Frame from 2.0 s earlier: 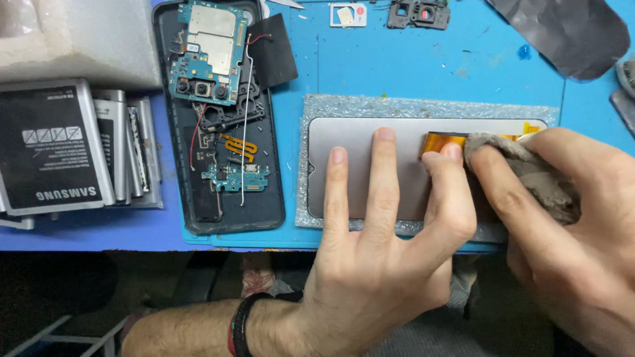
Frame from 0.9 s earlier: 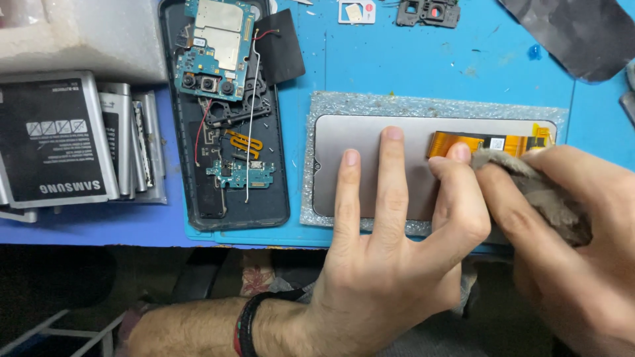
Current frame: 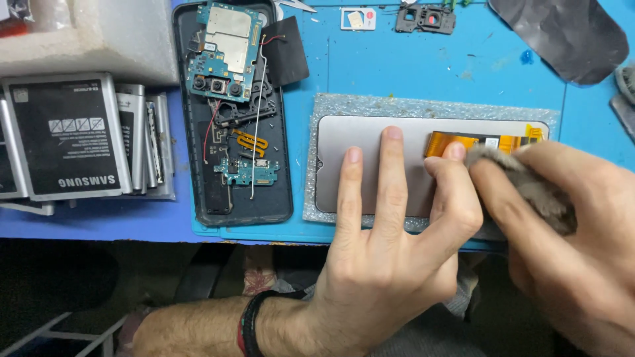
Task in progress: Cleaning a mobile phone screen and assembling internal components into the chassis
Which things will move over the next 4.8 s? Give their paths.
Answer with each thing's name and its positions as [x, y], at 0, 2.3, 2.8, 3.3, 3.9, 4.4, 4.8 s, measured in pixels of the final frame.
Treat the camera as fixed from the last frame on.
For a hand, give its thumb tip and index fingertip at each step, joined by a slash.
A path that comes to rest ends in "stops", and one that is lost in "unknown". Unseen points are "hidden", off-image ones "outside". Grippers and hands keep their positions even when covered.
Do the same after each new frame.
phone screen panel: [433, 169] [463, 166] [451, 174] [498, 182] [477, 176] stops
grey-brown rag: [531, 188] hidden outside outside stops
small white tissue scrap: hidden outside outside outside [436, 186] outside outside
left hand: [462, 189]/[459, 146] [423, 223]/[491, 142] [446, 248]/[490, 136] [483, 255]/[552, 162] unknown

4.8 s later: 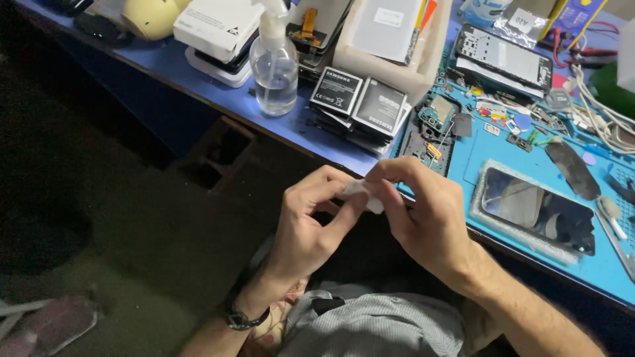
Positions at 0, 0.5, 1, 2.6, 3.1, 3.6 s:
small white tissue scrap: [361, 194] [356, 173] [292, 133] outside hidden hidden
left hand: [364, 195]/[370, 203] [328, 165]/[340, 160] [276, 135]/[278, 118] outside unknown
right hand: [380, 179]/[377, 178] [371, 167]/[366, 180] [349, 117]/[361, 76] unknown

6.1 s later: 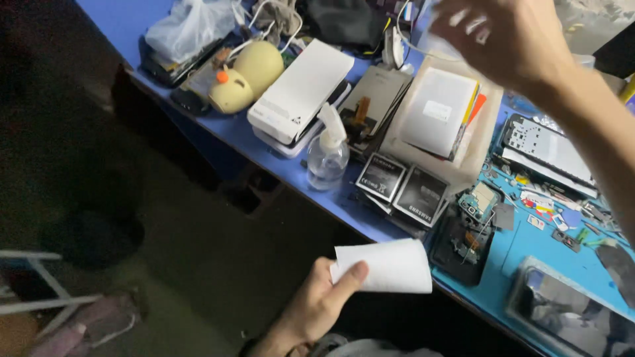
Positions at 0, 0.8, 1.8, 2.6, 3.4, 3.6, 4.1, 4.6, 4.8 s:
folded white wipe: [385, 267] [355, 250] [252, 207] [262, 242] [514, 340] outside outside outside [625, 353]
clear spray bottle: [327, 157] [327, 157] [321, 282] [315, 151] [329, 151] [329, 151] [329, 151] hidden hidden
left hand: [362, 268]/[362, 279] [336, 246]/[342, 231] [225, 227]/[245, 200] [231, 245]/[243, 224] [539, 307]/[512, 315] [602, 349]/outside outside [573, 354]/[625, 287] [574, 355]/[616, 285]

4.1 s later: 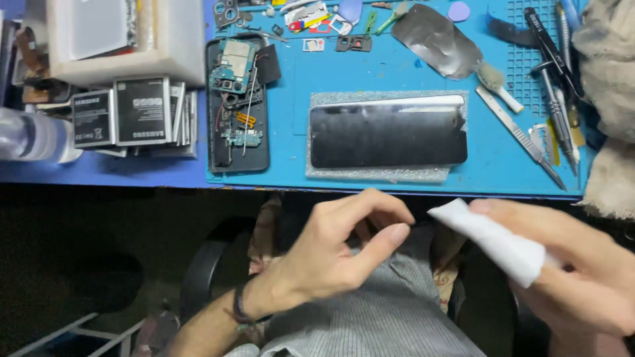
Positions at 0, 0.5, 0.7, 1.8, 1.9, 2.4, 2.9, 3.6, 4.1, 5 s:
phone screen panel: [389, 132] [388, 147] [386, 146] [382, 139] [383, 138] [374, 145] [383, 133] [348, 158] [384, 124] [359, 117]
folded white wipe: [491, 241] [438, 151] [430, 155] [390, 163] [412, 128] [374, 150] [331, 166] [329, 124] [341, 165] [336, 149]
left hand: [402, 229]/[407, 221] [382, 189]/[379, 85] [381, 190]/[372, 88] [327, 186]/[320, 79] [327, 188]/[318, 79] [322, 185]/[309, 78] [329, 170]/[294, 75] [332, 178]/[302, 82] [334, 179]/[292, 77] [319, 149]/[285, 83]
right hand: [511, 263]/[482, 219] [454, 177]/[440, 161] [451, 185]/[422, 151] [407, 191]/[386, 150] [425, 165]/[397, 129] [389, 180]/[361, 146] [353, 184]/[329, 150] [349, 155]/[322, 124] [353, 184]/[340, 164] [340, 157]/[342, 165]

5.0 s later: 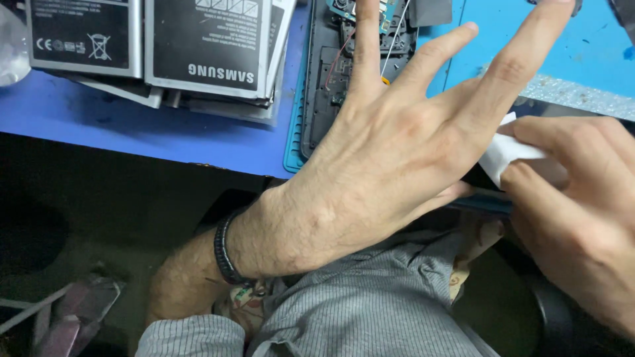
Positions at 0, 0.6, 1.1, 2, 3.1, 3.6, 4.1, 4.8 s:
phone screen panel: [556, 112] [560, 112] [558, 112] [565, 138] [556, 108] [496, 177] [499, 172] [538, 161]
folded white wipe: [506, 154] [509, 155] [506, 154] [492, 196] [513, 154] [514, 144] [518, 130] [567, 123]
left hand: [461, 145]/[556, 33] [458, 135]/[553, 31] [454, 161]/[541, 34] [437, 145]/[542, 29] [470, 174]/[547, 23] [473, 198]/[536, 3] [481, 197]/outside [459, 107]/[546, 22]
right hand: [517, 168]/[511, 179] [524, 175]/[511, 171] [515, 173]/[510, 179] [499, 212]/[498, 191] [539, 150]/[523, 168] [540, 144]/[525, 161] [534, 125]/[515, 146] [551, 133]/[543, 119]

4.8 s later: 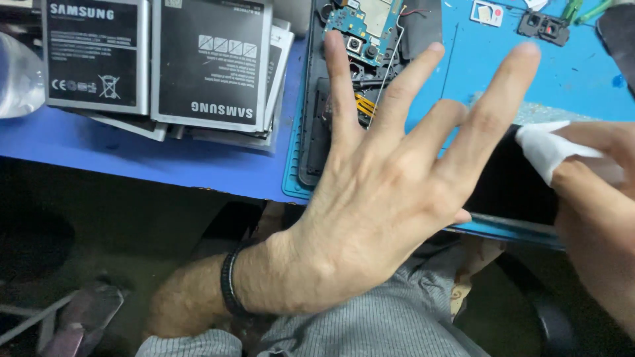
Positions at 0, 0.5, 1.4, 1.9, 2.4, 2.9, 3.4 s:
phone screen panel: [516, 193] [488, 158] [510, 165] [505, 166] [519, 166] [574, 171] [564, 176]
folded white wipe: [551, 149] [521, 133] [542, 140] [521, 127] [543, 138] [622, 163] [634, 183]
left hand: [443, 138]/[516, 68] [544, 237]/[568, 212] [545, 233]/[570, 190] [544, 228]/[572, 186] [564, 230]/[586, 198] [575, 237]/[586, 212] [568, 240]/[587, 213]
right hand: [536, 158]/[529, 145] [535, 148]/[520, 141] [553, 158]/[526, 126] [528, 149]/[537, 134] [561, 181]/[554, 153] [628, 183]/[597, 165] [620, 186]/[613, 168]

